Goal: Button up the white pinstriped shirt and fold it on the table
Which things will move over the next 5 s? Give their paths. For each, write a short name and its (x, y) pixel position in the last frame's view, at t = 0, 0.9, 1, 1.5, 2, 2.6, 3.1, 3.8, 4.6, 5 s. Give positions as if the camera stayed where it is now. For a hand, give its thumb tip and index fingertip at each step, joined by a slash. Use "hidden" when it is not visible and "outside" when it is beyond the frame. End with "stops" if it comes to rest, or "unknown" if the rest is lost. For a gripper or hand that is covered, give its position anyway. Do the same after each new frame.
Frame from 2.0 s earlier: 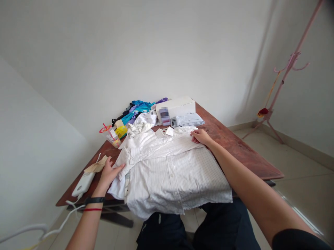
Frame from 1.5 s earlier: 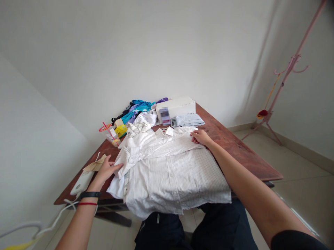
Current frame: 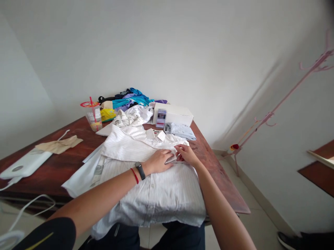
left hand: (173, 164)/(176, 157) (167, 153)/(173, 144) (167, 152)/(172, 144) (172, 156)/(176, 149) (170, 155)/(175, 144) (168, 157)/(172, 149) (169, 154)/(171, 151) (169, 152)/(170, 154) (165, 145)/(167, 146) (166, 148)/(168, 147)
right hand: (175, 147)/(174, 149) (173, 148)/(174, 144) (173, 148)/(174, 145) (173, 148)/(175, 151) (173, 148)/(176, 156) (172, 152)/(171, 153) (173, 152)/(174, 151) (172, 151)/(173, 151) (172, 152)/(174, 151) (173, 153)/(171, 149)

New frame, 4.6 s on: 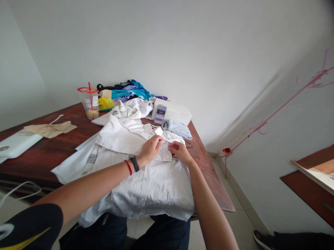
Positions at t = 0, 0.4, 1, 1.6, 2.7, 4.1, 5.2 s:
left hand: (162, 141)/(163, 142) (162, 144)/(165, 143) (164, 152)/(169, 150) (166, 153)/(169, 152) (166, 154)/(168, 153) (165, 153)/(167, 154) (172, 164)/(175, 165)
right hand: (168, 148)/(169, 148) (169, 149)/(168, 145) (167, 150)/(168, 148) (168, 148)/(169, 149) (169, 146)/(169, 149) (171, 148)/(169, 144) (182, 142)/(181, 141)

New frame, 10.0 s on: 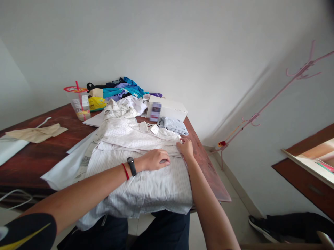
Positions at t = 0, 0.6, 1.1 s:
left hand: (168, 163)/(169, 165) (169, 164)/(169, 166) (168, 151)/(170, 151)
right hand: (178, 142)/(179, 140) (177, 143)/(179, 140) (177, 139)/(179, 133)

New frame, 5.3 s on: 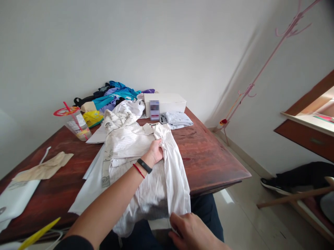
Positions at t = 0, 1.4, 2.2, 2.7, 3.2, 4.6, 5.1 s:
left hand: (165, 139)/(164, 138) (159, 132)/(155, 123) (168, 144)/(167, 138) (163, 143)/(161, 135) (164, 143)/(160, 135) (156, 141)/(157, 131) (140, 123)/(140, 118)
right hand: (176, 236)/(175, 231) (176, 186)/(174, 187) (160, 185)/(152, 162) (161, 138)/(158, 132) (162, 140)/(163, 132) (159, 154)/(155, 136) (158, 152)/(154, 142)

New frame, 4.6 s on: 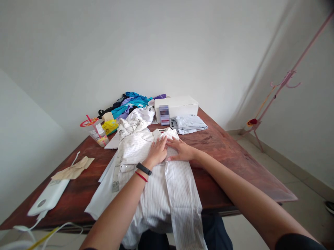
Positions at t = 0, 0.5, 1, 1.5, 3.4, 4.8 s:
white pinstriped shirt: (157, 182) (160, 178) (159, 183) (155, 180) (167, 186) (176, 185)
left hand: (165, 147)/(167, 136) (146, 130)/(146, 124) (182, 149)/(185, 150) (131, 147)/(126, 143) (185, 147)/(181, 127) (207, 249)/(212, 240)
right hand: (167, 161)/(163, 142) (166, 159)/(162, 149) (168, 154)/(164, 150) (170, 148)/(167, 146) unknown

